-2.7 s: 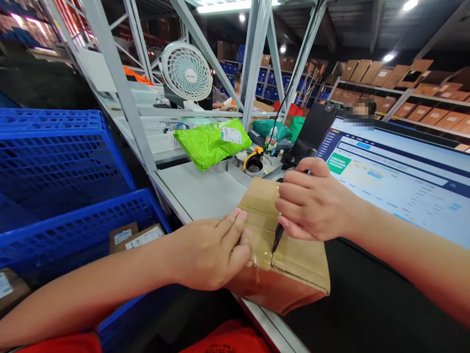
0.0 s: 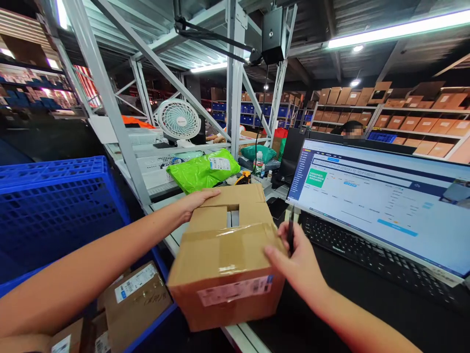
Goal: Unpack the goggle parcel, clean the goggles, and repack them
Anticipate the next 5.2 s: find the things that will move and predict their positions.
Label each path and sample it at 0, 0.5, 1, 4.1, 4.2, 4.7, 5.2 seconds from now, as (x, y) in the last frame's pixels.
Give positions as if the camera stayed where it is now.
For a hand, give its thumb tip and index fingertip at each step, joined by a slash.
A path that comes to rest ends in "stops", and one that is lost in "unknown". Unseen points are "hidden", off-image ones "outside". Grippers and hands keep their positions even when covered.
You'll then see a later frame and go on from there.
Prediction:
brown cardboard parcel box: (229, 255) (237, 260) (248, 259) (221, 262) (223, 263) (232, 267) (231, 266)
black pen-shaped cutter: (291, 231) (316, 249) (285, 253) hidden hidden hidden hidden
left hand: (228, 192)/(227, 196) (240, 222)/(241, 197) (238, 246)/(230, 234) (151, 207)/(166, 199) unknown
right hand: (262, 251)/(277, 242) (315, 244)/(303, 253) (302, 237)/(287, 237) unknown

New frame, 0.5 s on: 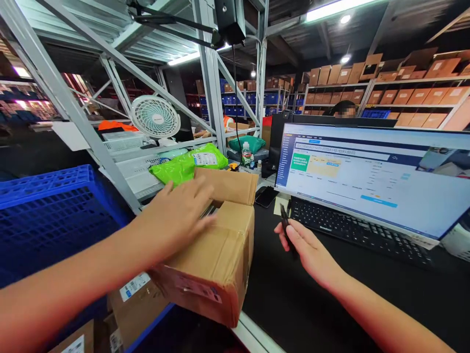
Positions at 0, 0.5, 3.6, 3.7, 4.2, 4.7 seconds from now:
brown cardboard parcel box: (213, 250) (218, 248) (202, 254) (202, 254) (202, 258) (208, 256)
black pen-shaped cutter: (288, 231) (259, 238) hidden hidden hidden hidden
left hand: (215, 214)/(215, 190) (203, 237)/(204, 226) (116, 208)/(140, 200) unknown
right hand: (286, 226)/(277, 237) (276, 222)/(262, 223) unknown

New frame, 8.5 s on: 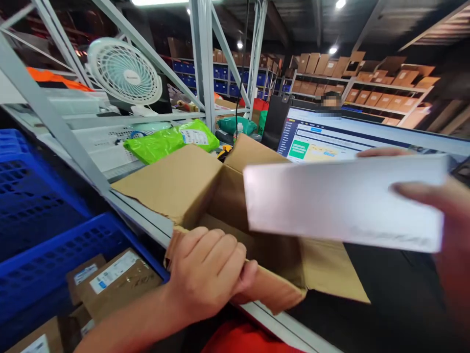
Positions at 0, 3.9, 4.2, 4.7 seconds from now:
brown cardboard parcel box: (235, 226) (151, 180) stops
silver goggle box with printed sleeve: (345, 201) (266, 127) (277, 128) (265, 120)
left hand: (251, 259)/(242, 256) (257, 134)/(259, 135) (266, 147)/(258, 119) (262, 141)/(244, 118)

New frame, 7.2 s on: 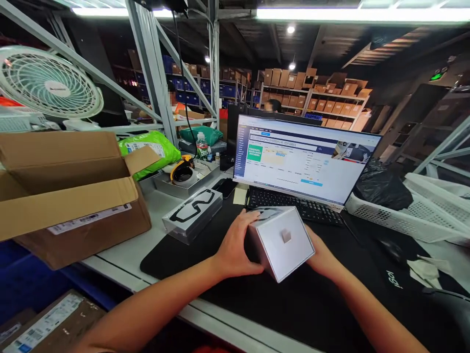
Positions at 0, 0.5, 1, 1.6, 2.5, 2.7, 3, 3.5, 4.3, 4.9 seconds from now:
silver goggle box with printed sleeve: (279, 240) (262, 223) (265, 223) (261, 230) (255, 230) (267, 225) (275, 241) (283, 231) (281, 233) (280, 234)
silver inner box tray: hidden hidden hidden hidden (305, 241) (313, 233) (318, 245) (321, 241) (333, 243) (333, 244)
left hand: (266, 260)/(258, 217) (264, 245)/(275, 237) (245, 250)/(239, 203) (227, 229)/(236, 231) (229, 219)/(236, 222) (238, 217)/(245, 232) (238, 225)/(248, 234) (256, 254)/(253, 213) (256, 256)/(256, 217) (249, 253)/(251, 215)
right hand: (291, 248)/(288, 221) (276, 254)/(291, 212) (285, 253)/(296, 211) (297, 239)/(299, 231) (308, 271)/(318, 211) (305, 262)/(314, 207) (313, 238)/(304, 227) (315, 235)/(309, 235) (337, 242)/(331, 239) (345, 242)/(336, 240)

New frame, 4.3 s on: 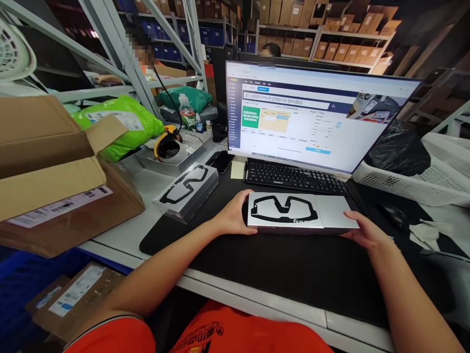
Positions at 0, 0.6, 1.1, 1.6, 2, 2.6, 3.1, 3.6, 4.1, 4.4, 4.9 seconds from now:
silver goggle box with printed sleeve: (283, 213) (278, 211) (264, 210) (227, 192) (213, 201) (222, 183) (215, 191) (221, 183) (215, 180) stops
silver inner box tray: (336, 214) (336, 215) (323, 217) (319, 214) (319, 215) (325, 217) (317, 263) (269, 268) stops
white and purple cards and packets: hidden hidden hidden hidden hidden hidden (327, 229) (327, 229) (327, 229) (321, 236) (270, 247)
left hand: (256, 232)/(254, 192) (249, 229)/(249, 191) (238, 224)/(235, 186) (214, 207)/(204, 167) (217, 210)/(215, 149) (231, 197)/(225, 158) (211, 197)/(213, 165) (228, 194)/(203, 162) (231, 200)/(191, 166) (230, 195)/(185, 166) (230, 198)/(182, 171)
right hand: (341, 213)/(334, 209) (349, 214)/(339, 211) (345, 212)/(336, 212) (344, 209)/(336, 212) (341, 212)/(336, 216) (354, 208)/(352, 202) (343, 298)/(376, 256) (313, 329)/(306, 304) (332, 254)/(333, 235) (333, 243)/(325, 228) (292, 250)/(282, 235)

